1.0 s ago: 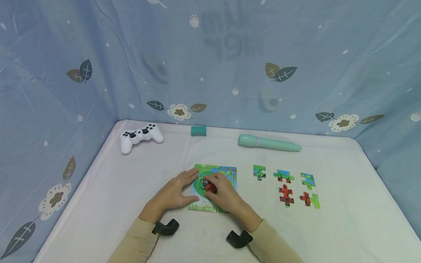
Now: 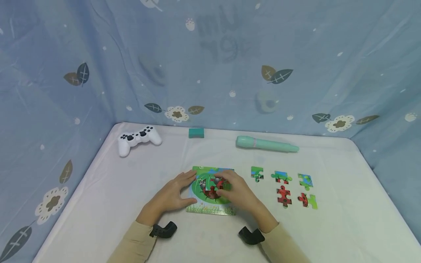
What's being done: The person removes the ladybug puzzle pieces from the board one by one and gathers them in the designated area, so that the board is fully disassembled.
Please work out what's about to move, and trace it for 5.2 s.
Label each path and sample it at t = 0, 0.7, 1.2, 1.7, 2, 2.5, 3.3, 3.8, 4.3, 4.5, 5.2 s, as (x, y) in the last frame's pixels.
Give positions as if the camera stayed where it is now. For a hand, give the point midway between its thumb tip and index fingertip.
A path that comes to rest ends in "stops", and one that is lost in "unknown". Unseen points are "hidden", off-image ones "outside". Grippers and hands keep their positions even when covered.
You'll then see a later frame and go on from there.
green puzzle piece with ladybug head: (218, 183) (260, 190) stops
light green corner puzzle piece: (228, 208) (228, 208) (228, 208) (228, 208) (228, 208) (228, 208) (226, 203) (226, 203) (226, 203) (227, 203) (261, 195)
right hand: (216, 184) (261, 191) (262, 194) (262, 192) (254, 194) (232, 199) (225, 202) (225, 202) (226, 203) (227, 202) (263, 197)

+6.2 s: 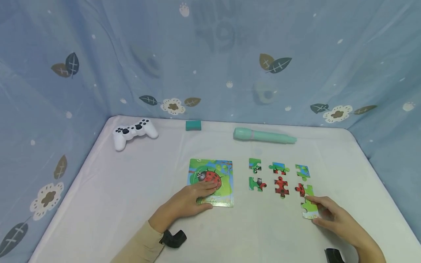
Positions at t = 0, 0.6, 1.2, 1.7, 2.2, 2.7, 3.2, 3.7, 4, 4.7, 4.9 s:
grass edge puzzle piece with ladybug legs: (210, 199) (210, 199) (210, 199) (210, 199) (210, 199) (209, 198) (210, 195) (218, 190) (235, 191) (282, 206) (284, 207)
left hand: (217, 200) (216, 199) (215, 199) (205, 197) unknown
right hand: (311, 210) (312, 210) (299, 202) (250, 197) (215, 194) (214, 198) (213, 197) (222, 191) (239, 193) (286, 207) (287, 209)

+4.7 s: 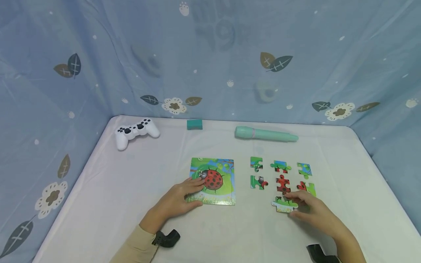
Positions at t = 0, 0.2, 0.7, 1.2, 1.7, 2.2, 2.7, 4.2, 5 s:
pale blue-green corner puzzle piece: (195, 198) (195, 198) (195, 198) (195, 198) (195, 198) (195, 198) (195, 194) (195, 193) (229, 186)
right hand: (289, 206) (290, 207) (290, 208) (282, 201) (241, 194) (205, 187) (199, 190) (199, 190) (231, 186)

